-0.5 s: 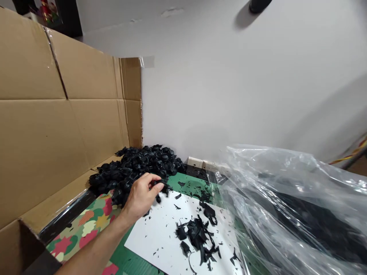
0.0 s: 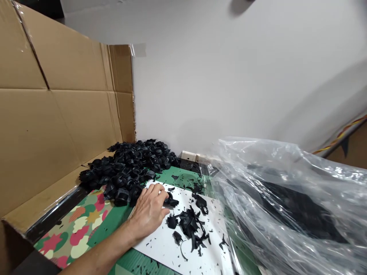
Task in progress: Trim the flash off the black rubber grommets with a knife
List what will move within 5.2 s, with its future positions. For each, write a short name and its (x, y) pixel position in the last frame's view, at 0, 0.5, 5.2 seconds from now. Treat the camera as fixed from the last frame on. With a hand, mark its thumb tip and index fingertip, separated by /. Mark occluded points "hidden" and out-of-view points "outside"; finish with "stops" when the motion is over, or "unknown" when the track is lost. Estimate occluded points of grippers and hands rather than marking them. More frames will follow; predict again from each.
black rubber grommet: (169, 201) (164, 199) (163, 218)
heap of black rubber trimmings: (188, 225) (181, 221) hidden
left hand: (163, 207)/(169, 201) (153, 203)/(157, 201) (165, 214)/(161, 221)

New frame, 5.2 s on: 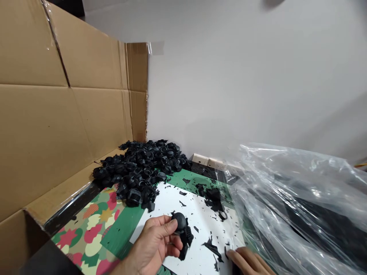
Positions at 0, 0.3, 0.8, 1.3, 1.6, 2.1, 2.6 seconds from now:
black rubber grommet: (179, 223) (187, 226) (193, 230) (189, 235) (188, 234) (185, 228) (189, 231)
left hand: (182, 220)/(176, 226) (186, 224)/(182, 229) (190, 223)/(185, 234) (193, 250)/(204, 235) (192, 244)/(196, 232) (192, 242)/(185, 222) (184, 211)/(183, 222)

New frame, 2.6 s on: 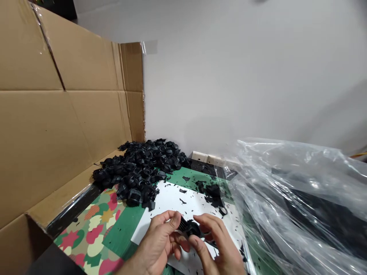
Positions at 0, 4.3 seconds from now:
black rubber grommet: (188, 228) (183, 234)
left hand: (183, 208)/(182, 219) (190, 249)/(191, 226)

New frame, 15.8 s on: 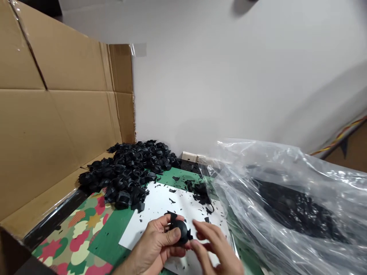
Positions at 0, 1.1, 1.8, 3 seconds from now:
black rubber grommet: (179, 231) (169, 230) (185, 238) (175, 226)
left hand: (184, 226)/(181, 219) (171, 222)/(174, 218) (178, 243)/(183, 220) (174, 216)/(170, 221)
right hand: (201, 238)/(196, 224) (198, 226)/(192, 229) (196, 231)/(194, 245) (188, 223)/(182, 230)

